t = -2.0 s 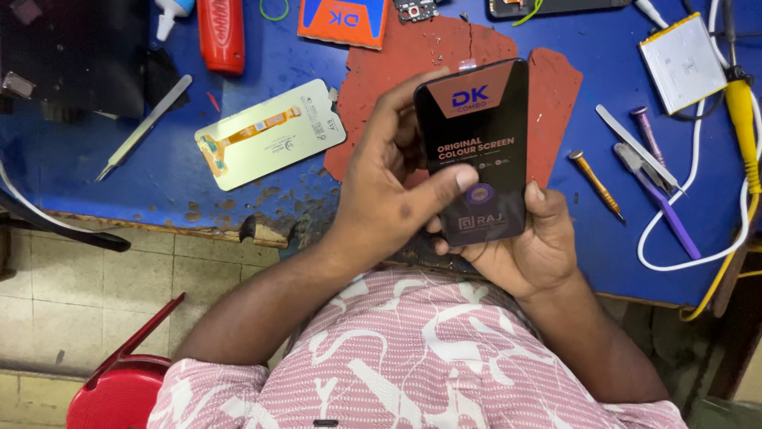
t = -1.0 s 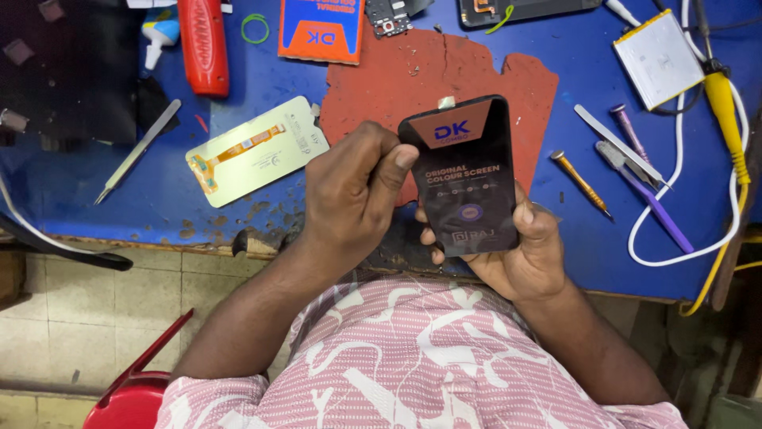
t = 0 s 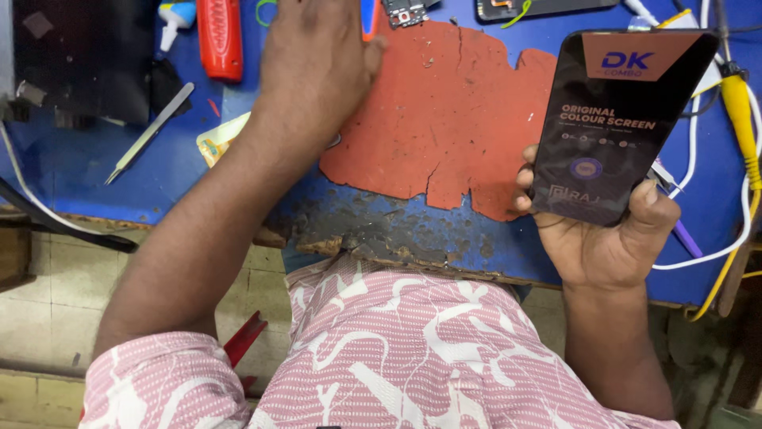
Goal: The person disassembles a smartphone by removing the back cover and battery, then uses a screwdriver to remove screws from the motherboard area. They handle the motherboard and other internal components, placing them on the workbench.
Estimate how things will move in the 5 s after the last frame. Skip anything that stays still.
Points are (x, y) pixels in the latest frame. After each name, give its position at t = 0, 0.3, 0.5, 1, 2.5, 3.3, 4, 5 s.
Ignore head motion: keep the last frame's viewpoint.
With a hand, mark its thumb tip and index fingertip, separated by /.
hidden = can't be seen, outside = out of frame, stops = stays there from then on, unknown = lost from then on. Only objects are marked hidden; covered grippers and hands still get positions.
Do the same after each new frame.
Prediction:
smartphone with open back and DK screen film: (613, 125) (662, 117) (702, 124) (472, 167) (465, 180) (465, 181) (466, 175) (459, 175)
orange and blue screen box: (194, 7) (161, 4) (457, 143) (465, 165) (449, 174) stops
silver phone battery with yellow edge: (697, 54) (697, 54) (697, 54) (697, 54) (697, 54) (697, 54) (697, 54) (541, 172)
right hand: (659, 187)/(581, 154) (702, 193)/(618, 145) (733, 217)/(664, 142) (485, 222)/(486, 174) (475, 223)/(483, 166) (484, 226)/(491, 166) (651, 113)/(687, 67) (536, 179)/(550, 170)

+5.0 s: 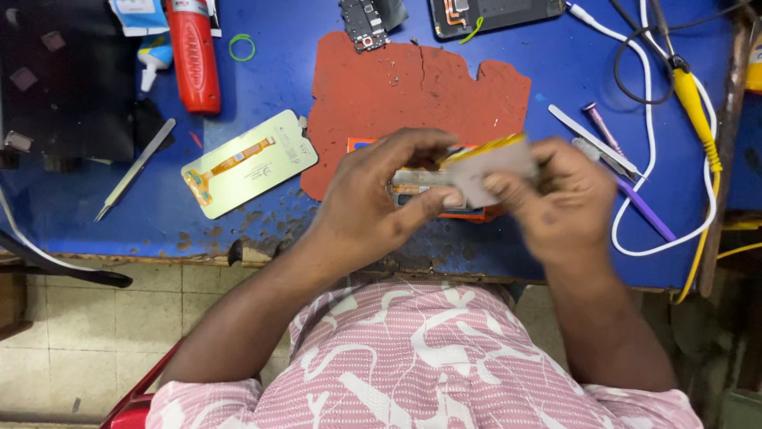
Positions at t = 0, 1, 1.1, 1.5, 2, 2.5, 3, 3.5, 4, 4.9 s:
smartphone with open back and DK screen film: (417, 181) (417, 181) (417, 181) (409, 173) (412, 183) (414, 185) (420, 186) (400, 187) stops
silver phone battery with yellow edge: (491, 170) (438, 300) (428, 307) (438, 203) (415, 180) (413, 180) (419, 179) (397, 190) (395, 189) (402, 190)
left hand: (450, 197)/(440, 150) (404, 279)/(414, 274) (397, 289)/(408, 281) (382, 221)/(382, 181) (383, 221)/(379, 158) (385, 223)/(385, 163) (407, 238)/(413, 215) stops
right hand: (491, 177)/(504, 168) (474, 336)/(452, 287) (464, 343)/(441, 290) (466, 246)/(459, 197) (447, 222)/(430, 185) (443, 227)/(428, 189) (443, 223)/(439, 197) (422, 196)/(396, 179) (423, 200)/(395, 180) (438, 204)/(404, 183)

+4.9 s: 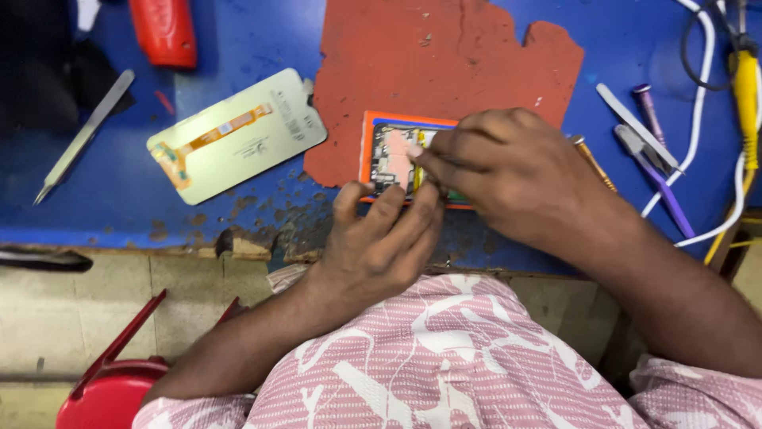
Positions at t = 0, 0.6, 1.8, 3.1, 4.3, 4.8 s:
smartphone with open back and DK screen film: (429, 161) (428, 163) (447, 158) (446, 159) (448, 161) (436, 156)
silver phone battery with yellow edge: (438, 173) (446, 174) (455, 152) (455, 160) (457, 162) hidden
left hand: (430, 222)/(433, 202) (429, 227)/(431, 207) (379, 191)/(395, 138) (383, 212)/(406, 187) (428, 198)/(433, 147) (459, 183)/(459, 131)
right hand: (463, 186)/(427, 158) (454, 182)/(421, 155) (437, 209)/(417, 193) (463, 209)/(456, 184) (481, 178)/(476, 161) (465, 192)/(479, 177)

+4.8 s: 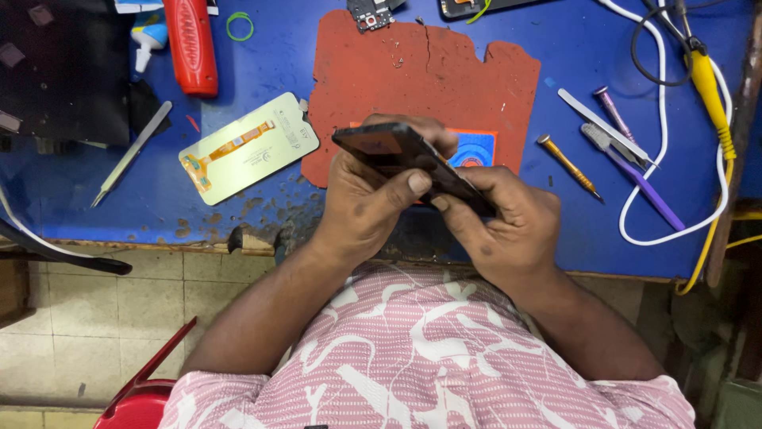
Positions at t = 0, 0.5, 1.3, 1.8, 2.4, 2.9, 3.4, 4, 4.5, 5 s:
smartphone with open back and DK screen film: (411, 164) (412, 189) (417, 196) stops
left hand: (423, 182)/(423, 140) (423, 202)/(423, 184) (434, 214)/(432, 190) (433, 214)/(433, 194) stops
right hand: (443, 196)/(453, 181) (470, 207)/(466, 197) (470, 221)/(472, 219) stops

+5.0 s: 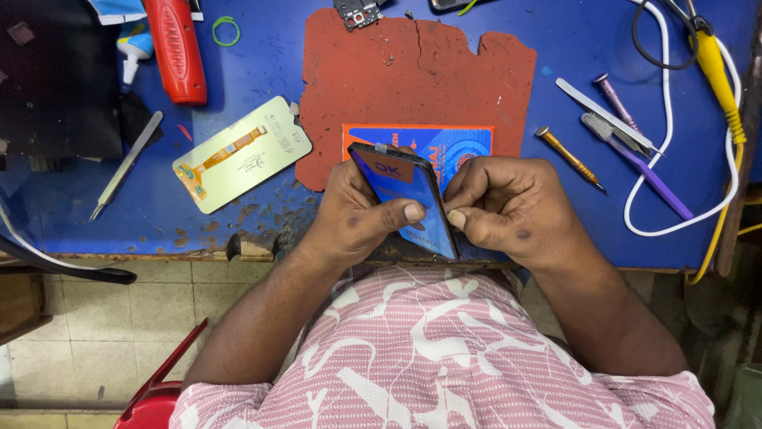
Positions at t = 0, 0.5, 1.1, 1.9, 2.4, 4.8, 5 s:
smartphone with open back and DK screen film: (405, 197) (404, 195) (409, 146) (439, 137) (404, 170) (421, 173) (418, 174)
silver phone battery with yellow edge: hidden hidden hidden hidden (419, 171) (439, 170) (439, 170)
black motherboard cover: (358, 12) (358, 12) (358, 12) (358, 12) hidden (373, 23) (404, 112)
left hand: (418, 211)/(423, 188) (418, 207)/(421, 188) (367, 109)/(383, 117) (317, 167)/(302, 139) (381, 204)/(372, 129) (339, 79)/outside (350, 149)/(331, 72)
right hand: (463, 218)/(464, 216) (462, 213)/(462, 209) (438, 195)/(437, 177) (485, 157)/(498, 151) (441, 212)/(440, 179) (462, 220)/(468, 139) (456, 213)/(475, 144)

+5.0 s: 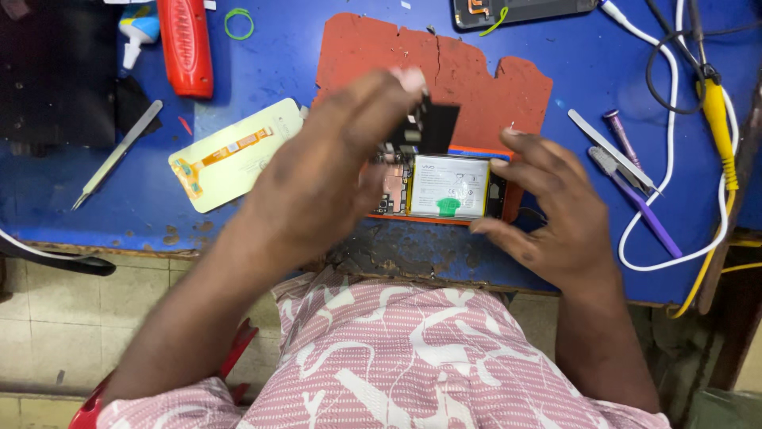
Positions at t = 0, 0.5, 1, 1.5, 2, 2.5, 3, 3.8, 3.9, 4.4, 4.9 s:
black motherboard cover: (423, 123) (456, 195) (525, 295) (503, 372) (444, 185) (420, 182) (419, 183) (422, 190) stops
left hand: (386, 156)/(404, 83) (438, 245)/(445, 151) (328, 192)/(344, 194) (367, 210)/(369, 200) (351, 194)/(355, 184) (358, 198)/(366, 185) (370, 211)/(383, 179) (375, 216)/(393, 163) (377, 216)/(396, 162) (358, 220)/(382, 171) (371, 220)/(393, 177)
right hand: (469, 228)/(499, 164) (453, 243)/(470, 198) (626, 319)/(536, 266) (630, 425)/(525, 369) (435, 227)/(438, 188) (412, 227)/(406, 196) (415, 226)/(409, 195) (423, 238)/(421, 206) (423, 238)/(420, 207) (425, 239)/(420, 208) (421, 244)/(415, 201)

